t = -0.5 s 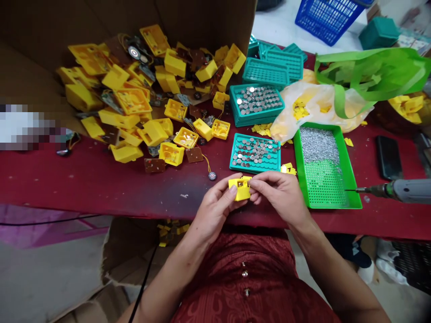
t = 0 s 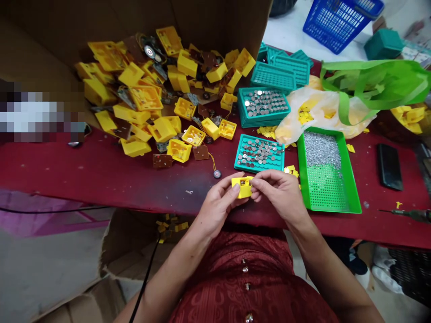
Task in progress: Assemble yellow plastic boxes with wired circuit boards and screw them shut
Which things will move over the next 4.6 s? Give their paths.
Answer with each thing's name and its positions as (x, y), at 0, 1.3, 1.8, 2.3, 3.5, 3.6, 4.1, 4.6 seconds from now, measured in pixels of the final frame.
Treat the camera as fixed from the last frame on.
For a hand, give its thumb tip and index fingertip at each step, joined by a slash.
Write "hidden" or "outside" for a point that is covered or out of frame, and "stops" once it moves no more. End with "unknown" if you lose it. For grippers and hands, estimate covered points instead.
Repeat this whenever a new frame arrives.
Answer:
yellow plastic box: (242, 187) (231, 189) (233, 186) (235, 186) (256, 195) (253, 192) (242, 188) (247, 191)
yellow battery cover: hidden hidden hidden hidden hidden hidden (277, 198) (249, 191)
silver button cell battery: hidden (261, 162) (252, 162) (238, 185) (256, 191) (252, 187) (241, 183) hidden
left hand: (243, 184)/(245, 175) (237, 184)/(236, 176) (240, 187)/(236, 174) (247, 189)/(242, 176) (263, 197)/(260, 183) (261, 194)/(256, 180) (252, 190)/(245, 176) (256, 196)/(250, 177)
right hand: (250, 180)/(252, 182) (263, 163)/(257, 165) (256, 162)/(250, 167) (240, 184)/(241, 188) (271, 187)/(271, 191) (281, 188)/(278, 191) (277, 199)/(276, 201) (255, 193)/(256, 193)

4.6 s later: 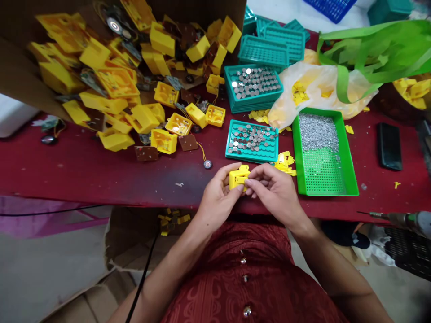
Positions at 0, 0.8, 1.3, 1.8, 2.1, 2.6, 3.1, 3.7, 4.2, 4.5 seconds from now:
yellow plastic box: (238, 180) (235, 187) (247, 190) (268, 186) (274, 186) (274, 184) (274, 182) (276, 186) (282, 199) (282, 200)
grey electric screwdriver: (414, 222) (414, 222) (414, 222) outside outside outside outside outside outside outside
yellow battery cover: (240, 180) (235, 182) (247, 186) (267, 182) (273, 183) (273, 180) (273, 179) (275, 182) (281, 194) (280, 196)
left hand: (247, 185)/(242, 166) (237, 181)/(241, 175) (257, 197)/(251, 179) (279, 191)/(268, 174) (288, 191)/(273, 176) (287, 187)/(273, 172) (286, 185)/(275, 171) (285, 182)/(275, 174) (295, 203)/(286, 189) (293, 203)/(284, 189)
right hand: (246, 181)/(247, 181) (239, 184)/(238, 178) (248, 194)/(250, 188) outside outside (401, 154)/(392, 146) (395, 153)/(390, 145) (430, 160)/(413, 146) outside/(430, 185) unknown

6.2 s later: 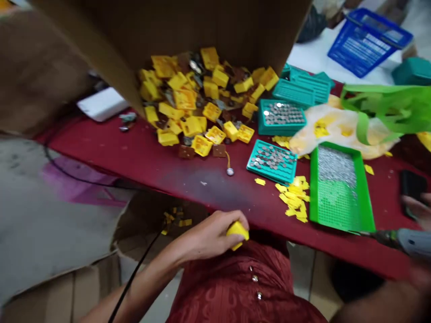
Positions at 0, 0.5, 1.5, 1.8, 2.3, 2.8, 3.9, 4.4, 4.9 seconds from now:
yellow plastic box: (215, 135) (215, 135) (219, 162) (220, 170) (223, 173) (224, 193) (252, 198) (239, 186) (235, 210)
circuit board with wired buzzer: (220, 151) (220, 151) (227, 167) (235, 175) (239, 175) (242, 182) (258, 185) (257, 188) (250, 193)
left hand: (242, 237)/(245, 236) (193, 171)/(199, 175) unknown

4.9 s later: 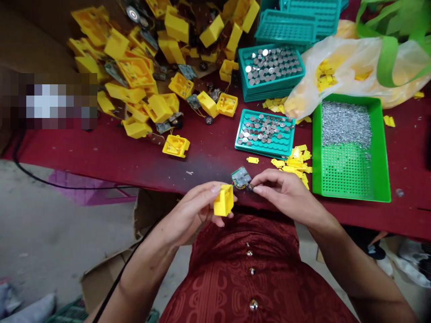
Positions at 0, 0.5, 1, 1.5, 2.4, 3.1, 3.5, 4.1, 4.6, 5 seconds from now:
yellow plastic box: (224, 200) (243, 193) (246, 193) (248, 193) (236, 197) (224, 194) (217, 192) (209, 194) (222, 193) (213, 198)
circuit board with wired buzzer: (240, 178) (246, 168) (246, 167) (250, 167) (244, 172) (241, 184) (234, 176) (217, 205) (216, 185) (216, 207)
left hand: (227, 189)/(234, 192) (239, 184)/(251, 178) (242, 186)/(250, 178) (246, 186)/(253, 178) (253, 199)/(249, 187) (234, 195)/(234, 181) (230, 191)/(225, 179) (208, 194)/(215, 180) (239, 198)/(235, 185) (224, 198)/(225, 186)
right hand: (254, 188)/(249, 188) (262, 194)/(256, 196) (260, 194)/(251, 198) (262, 195)/(253, 198) (268, 187)/(261, 174) (243, 186)/(237, 183) (238, 171)/(236, 166) (229, 202)/(219, 205) (224, 186)/(224, 187) (230, 207)/(219, 211)

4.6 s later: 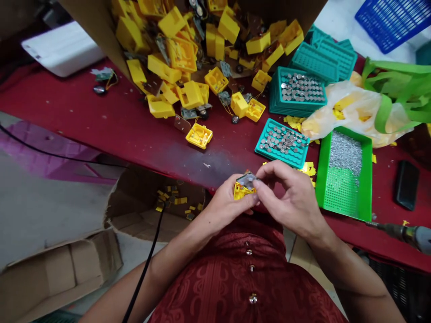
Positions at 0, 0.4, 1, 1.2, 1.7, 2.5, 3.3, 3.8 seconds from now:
yellow plastic box: (243, 189) (239, 192) (250, 199) (254, 195) (259, 201) (261, 195) stops
circuit board with wired buzzer: (247, 180) (247, 201) (249, 218) (253, 212) (260, 203) (264, 200) (262, 197) (260, 195)
left hand: (263, 197)/(255, 184) (255, 193)/(250, 183) (256, 202)/(259, 185) (260, 201)/(261, 185) (260, 211)/(267, 185) (270, 210)/(268, 178) (267, 197)/(265, 177) (264, 192)/(262, 176)
right hand: (255, 182)/(256, 184) (259, 203)/(252, 204) (262, 228)/(254, 229) (266, 215)/(259, 223) (273, 201)/(265, 210) (274, 198)/(269, 202) (272, 198)/(266, 195) (271, 195)/(265, 196)

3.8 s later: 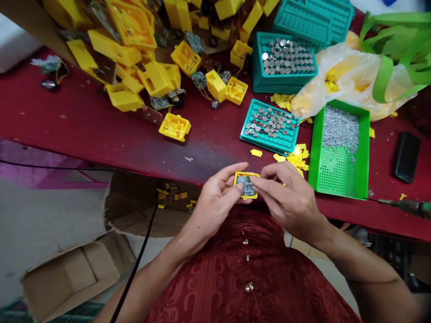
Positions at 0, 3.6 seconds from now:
yellow plastic box: (246, 185) (297, 187)
circuit board with wired buzzer: (246, 186) (297, 187)
grey electric screwdriver: (416, 207) outside
left hand: (250, 182)/(249, 165) (311, 184)/(295, 175)
right hand: (258, 185)/(252, 186) (411, 184)/(392, 161)

